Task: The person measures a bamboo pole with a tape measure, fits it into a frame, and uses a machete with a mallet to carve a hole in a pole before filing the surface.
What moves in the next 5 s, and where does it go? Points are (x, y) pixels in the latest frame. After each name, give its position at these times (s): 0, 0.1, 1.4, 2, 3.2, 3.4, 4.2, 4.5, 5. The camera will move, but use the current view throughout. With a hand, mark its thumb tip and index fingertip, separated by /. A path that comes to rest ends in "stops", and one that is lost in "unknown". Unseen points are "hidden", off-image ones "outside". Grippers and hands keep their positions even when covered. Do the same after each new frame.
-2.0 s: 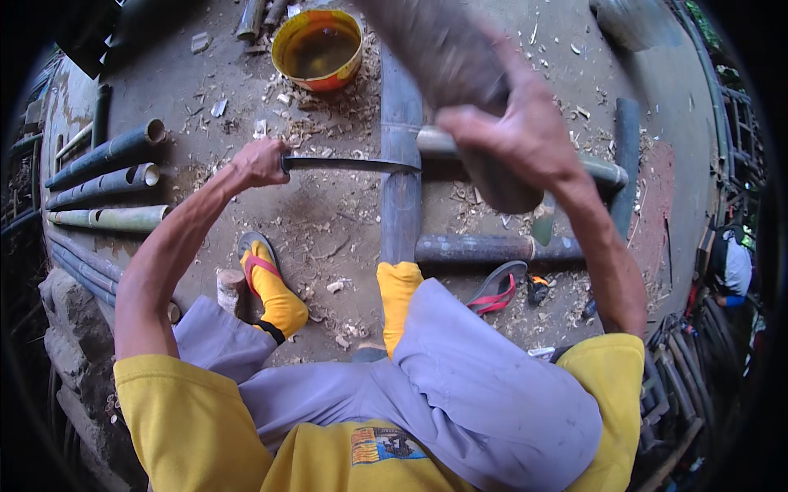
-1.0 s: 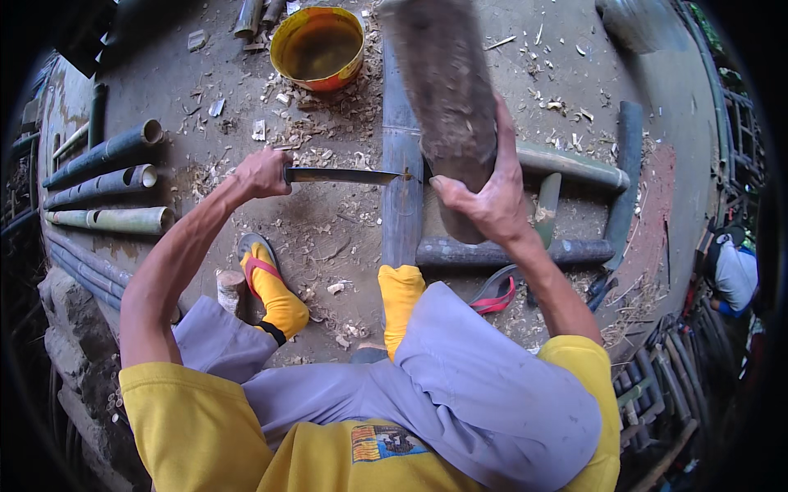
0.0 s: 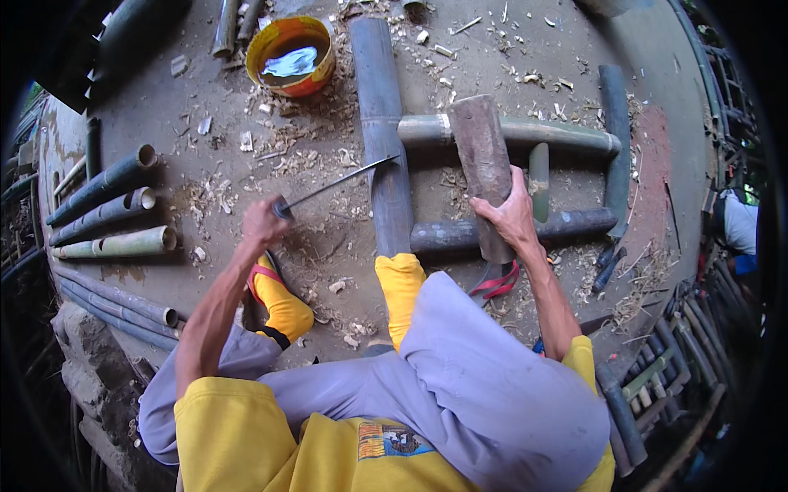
machete: (326, 188) (321, 185) (334, 206) (330, 196) (316, 139) (316, 137) (323, 150) (330, 160) (332, 163)
wooden log mallet: (488, 172) (498, 189) (396, 270) (417, 207) (538, 163) (538, 163) (531, 149) (506, 185) (450, 189)
cut-out bamboo chip: hidden hidden hidden (395, 172) (391, 150) (410, 165) hidden hidden hidden
left hand: (284, 212)/(280, 204) (279, 209)/(274, 200) (282, 206)/(283, 196) (284, 200)/(283, 191) (304, 202)/(296, 194) (306, 199)/(298, 190) (302, 201)/(287, 186) (284, 186)/(277, 177) (283, 182)/(281, 171)
right hand: (477, 202)/(506, 169) (482, 215)/(514, 178) (432, 273)/(403, 244) (443, 251)/(416, 220) (401, 149)/(410, 142) (423, 166)/(427, 159) (516, 166)/(552, 133) (492, 207)/(527, 161) (443, 221)/(471, 163)

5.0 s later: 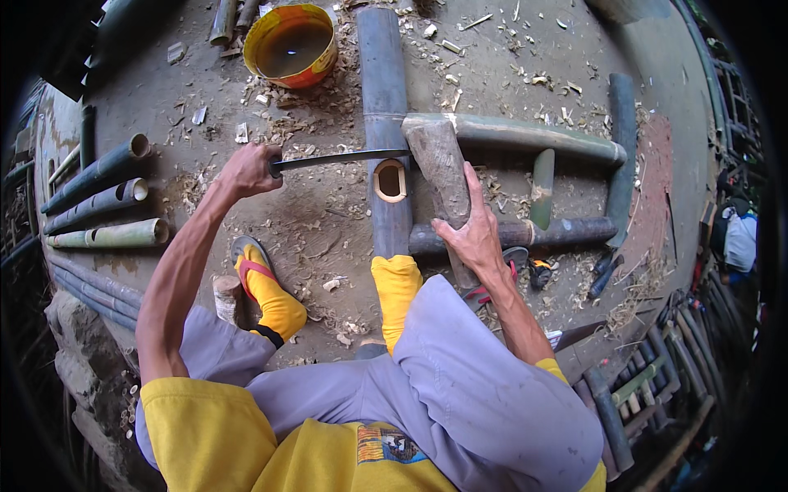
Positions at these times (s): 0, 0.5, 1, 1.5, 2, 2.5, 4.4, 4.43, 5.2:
machete: (326, 159) (326, 162) (326, 161) (328, 162) (320, 160) (326, 161) (333, 181) (334, 185) (330, 214)
wooden log mallet: (448, 191) (448, 193) (449, 194) (450, 194) (422, 155) (420, 112) (458, 159) (469, 162) (454, 237)
left hand: (275, 178)/(273, 166) (275, 180)/(273, 170) (275, 177)/(272, 167) (275, 177)/(272, 168) (271, 178)/(268, 170) (271, 178)/(269, 171) (287, 206)/(286, 192) (291, 210)/(290, 194) (275, 219)/(275, 210)

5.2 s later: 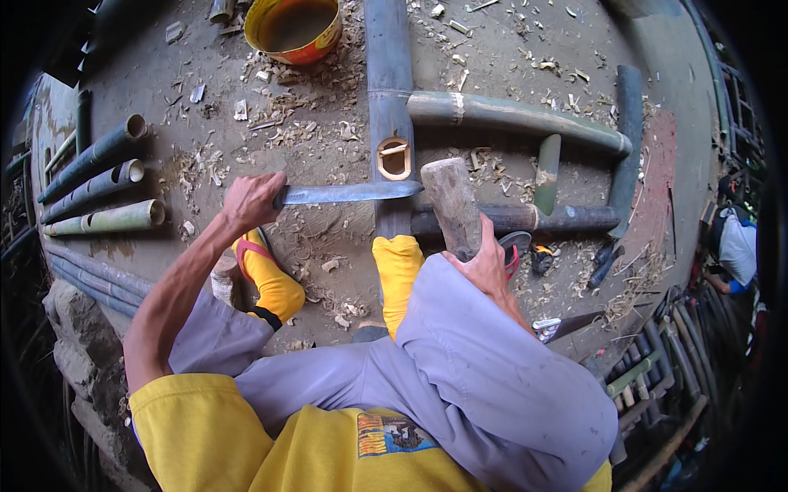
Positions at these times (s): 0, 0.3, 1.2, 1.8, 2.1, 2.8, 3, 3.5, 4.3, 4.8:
machete: (330, 193) (327, 190) (328, 185) (325, 182) (325, 179) (323, 173) (310, 66) (317, 152) (315, 193) (298, 184)
wooden log mallet: (458, 219) (458, 216) (418, 240) (422, 202) (417, 197) (423, 193) (478, 142) (467, 124) (473, 134) (396, 205)
left hand: (274, 198)/(274, 189) (273, 193)/(275, 182) (270, 189)/(272, 180) (274, 180)/(275, 173) (281, 175)/(276, 169) (272, 186)/(272, 174) (277, 127)/(272, 117) (262, 173)/(254, 166) (261, 200)/(261, 189) (248, 192)/(255, 179)
right hand: (446, 255)/(479, 211) (453, 252)/(482, 204) (446, 262)/(419, 214) (445, 231)/(423, 192) (449, 223)/(436, 174) (450, 224)/(438, 166) (480, 189)/(503, 134) (454, 176)/(492, 82) (469, 177)/(495, 101) (426, 225)/(384, 191)

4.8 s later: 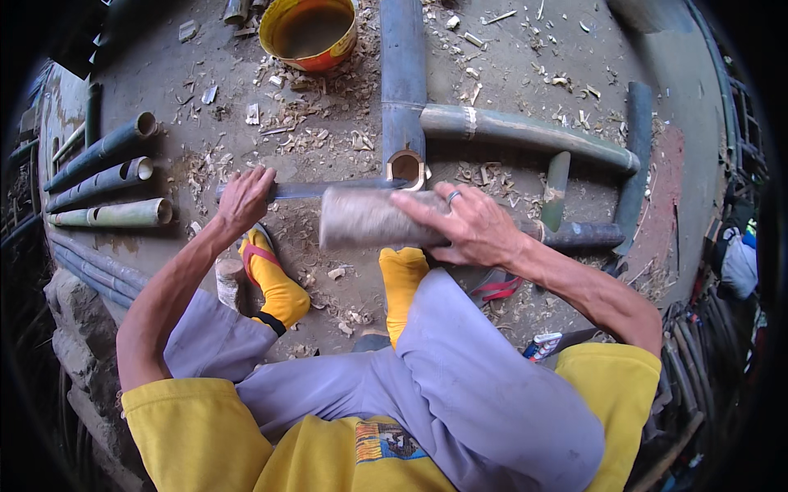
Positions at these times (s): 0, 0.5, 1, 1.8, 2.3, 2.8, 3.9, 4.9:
machete: (308, 191) (329, 173) (345, 160) (346, 198) (339, 186) (347, 164) (345, 208) (537, 149)
wooden log mallet: (406, 218) (509, 161) (538, 162) (521, 184) (475, 250) (445, 185) (545, 183) hidden
left hand: (257, 195)/(265, 183) (279, 196)/(277, 181) (294, 180)/(292, 163) (296, 192)/(299, 183) (286, 183)/(293, 172) (304, 183)/(303, 167) (291, 199)/(296, 185) (539, 263)/(529, 245)
right hand: (434, 239)/(395, 204) (494, 199)/(531, 132) (488, 212)/(536, 154) (492, 232)/(534, 169) (472, 248)/(442, 271) (459, 229)/(447, 167) (503, 230)/(552, 174) (496, 307)/(538, 266)

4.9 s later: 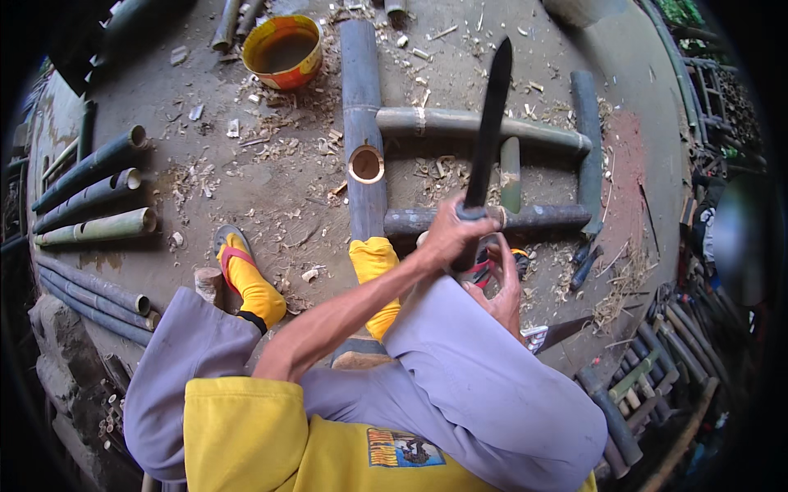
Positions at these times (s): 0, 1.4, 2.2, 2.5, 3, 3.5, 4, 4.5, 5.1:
machete: (488, 141) (533, 177) stops
wooden log mallet: hidden (536, 350) (512, 348) stops
hand saw with patterned handle: (552, 335) (552, 335) (552, 335) (550, 339) (548, 353) (542, 350) stops
short carving knife with dark wrapped handle: (585, 268) (585, 268) (585, 268) (585, 268) (585, 268) (585, 268) (590, 270) (624, 296) (529, 268)
left hand: (498, 226)/(488, 215) (359, 222)/(342, 208) (351, 221)/(336, 209) (344, 224)/(332, 213) (349, 230)/(340, 223) (294, 221)/(288, 214) (276, 211)/(272, 203) (283, 215)/(278, 206) (319, 209)/(317, 198)
right hand: (467, 284)/(502, 238) (498, 332)/(524, 326) (491, 347)/(496, 343) (506, 349)/(518, 347) (528, 359)/(535, 356) (568, 277)/(581, 276) (567, 273)/(575, 263) (623, 289)/(628, 290) (487, 278)/(501, 257)

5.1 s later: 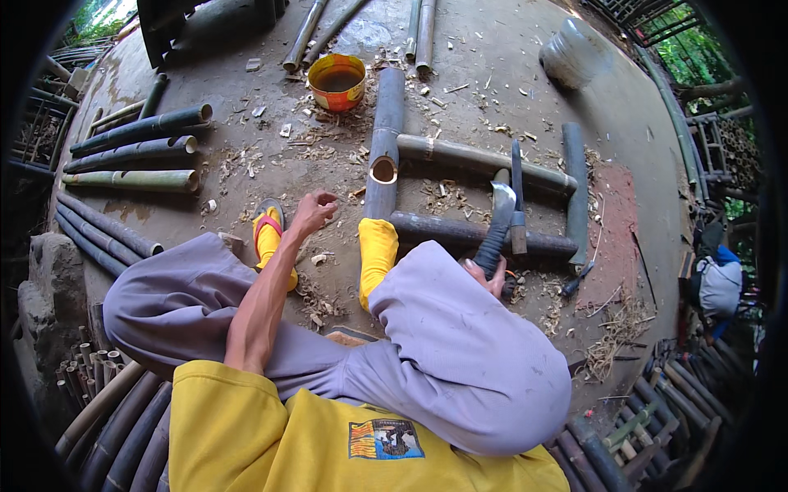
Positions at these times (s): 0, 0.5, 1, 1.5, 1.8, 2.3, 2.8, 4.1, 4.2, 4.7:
short carving knife with dark wrapped handle: (497, 228) (391, 96) (338, 68) (399, 116) (416, 159) (397, 171) (408, 142) (405, 150) (406, 143) (401, 137)
left hand: (336, 205)/(335, 200) (340, 201)/(340, 196) (341, 187)/(341, 185) (391, 176)/(405, 185) (415, 192)/(430, 200) (397, 209)/(402, 218) (415, 184)/(426, 192) (414, 190)/(420, 199) (413, 181)/(423, 189) (403, 175)/(414, 186)
right hand: (468, 261)/(483, 251) (400, 121)/(413, 106) (343, 76)/(342, 63) (418, 186)/(418, 174) (456, 220)/(446, 199) (416, 242)/(419, 230) (443, 210)/(441, 194) (432, 219)/(434, 203) (445, 209)/(441, 194) (429, 187)/(428, 180)

